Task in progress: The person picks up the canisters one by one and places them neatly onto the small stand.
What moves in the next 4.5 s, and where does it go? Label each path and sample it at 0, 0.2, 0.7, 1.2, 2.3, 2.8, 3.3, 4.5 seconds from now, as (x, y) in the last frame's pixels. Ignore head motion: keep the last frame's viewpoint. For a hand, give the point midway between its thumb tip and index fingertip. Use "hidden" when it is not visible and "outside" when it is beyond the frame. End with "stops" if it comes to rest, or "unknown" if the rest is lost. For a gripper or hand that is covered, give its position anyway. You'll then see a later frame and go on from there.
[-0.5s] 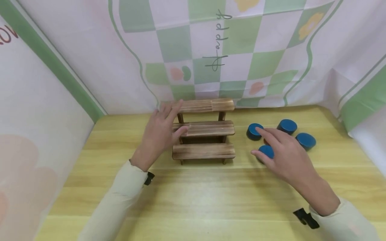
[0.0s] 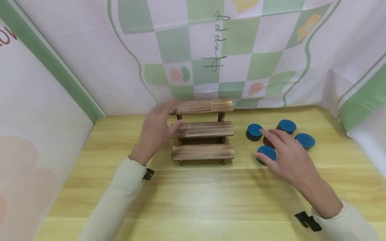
blue round canister: (291, 157) (291, 157) (291, 157) (291, 157) (291, 157) (289, 157) (288, 156) (268, 146)
right hand: (266, 142) (267, 145) (277, 148) (284, 151) (295, 156) (297, 157) (299, 156) (283, 146)

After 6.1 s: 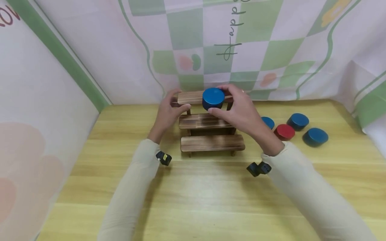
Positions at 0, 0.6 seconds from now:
blue round canister: (213, 98) (199, 93)
right hand: (221, 99) (207, 94)

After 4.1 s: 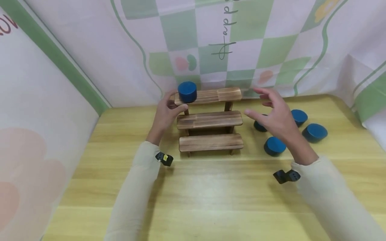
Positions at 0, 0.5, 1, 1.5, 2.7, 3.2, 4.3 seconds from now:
right hand: (258, 100) (286, 108) (311, 117) (329, 127) (339, 133) (334, 133) (325, 131)

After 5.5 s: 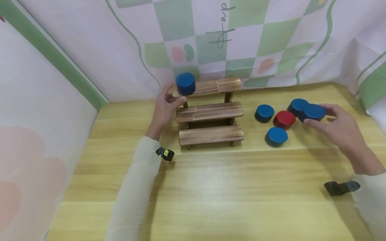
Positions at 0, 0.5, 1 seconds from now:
blue round canister: (312, 114) (304, 109) (287, 97)
right hand: (319, 113) (311, 108) (297, 95)

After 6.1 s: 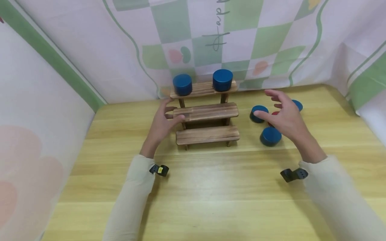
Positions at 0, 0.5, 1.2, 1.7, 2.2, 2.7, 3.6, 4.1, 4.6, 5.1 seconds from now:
left hand: (187, 106) (187, 108) (188, 112) stops
right hand: (268, 101) (285, 106) (306, 109) (319, 111) (311, 108) (305, 106) (302, 106) (305, 106) (310, 106) (304, 103)

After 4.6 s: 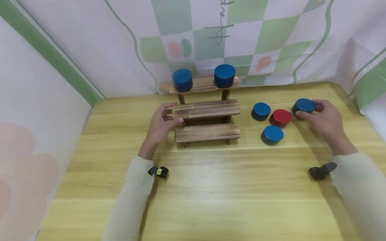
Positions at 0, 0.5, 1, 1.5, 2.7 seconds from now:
blue round canister: (303, 108) (299, 104) (287, 98) (270, 96) (244, 100)
right hand: (314, 105) (308, 102) (295, 95) (280, 93) (251, 98)

